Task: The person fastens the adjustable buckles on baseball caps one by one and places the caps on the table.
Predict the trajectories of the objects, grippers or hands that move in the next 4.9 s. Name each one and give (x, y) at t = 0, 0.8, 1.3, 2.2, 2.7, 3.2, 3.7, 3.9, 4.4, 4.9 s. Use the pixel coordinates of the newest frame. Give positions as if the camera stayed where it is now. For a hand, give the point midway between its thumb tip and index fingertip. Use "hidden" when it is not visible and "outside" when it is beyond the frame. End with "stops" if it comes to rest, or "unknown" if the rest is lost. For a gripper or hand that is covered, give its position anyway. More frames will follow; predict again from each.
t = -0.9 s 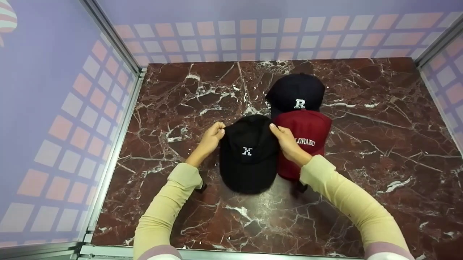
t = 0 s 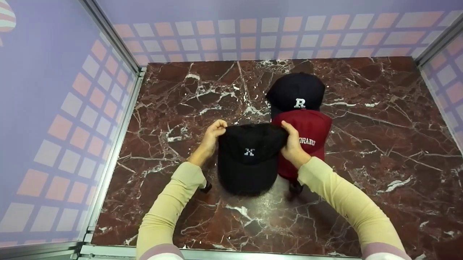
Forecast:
black baseball cap with white X logo: (249, 157) (248, 165) (248, 165) (245, 169) (246, 170) (246, 168) (242, 163) (242, 161) (240, 155) (242, 148)
left hand: (224, 127) (231, 127) (232, 126) (231, 125) (232, 127) (242, 137) (234, 132) (232, 129) (231, 120) (232, 114)
right hand: (279, 122) (255, 126) (248, 132) (249, 136) (248, 135) (248, 131) (254, 124) (258, 125) (263, 124) (262, 115)

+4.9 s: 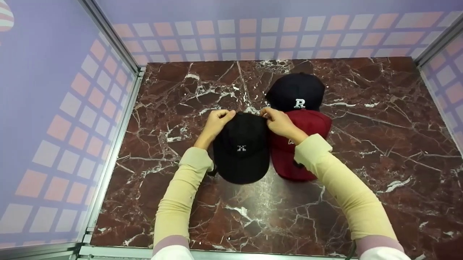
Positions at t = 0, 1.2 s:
left hand: (231, 114) (231, 103)

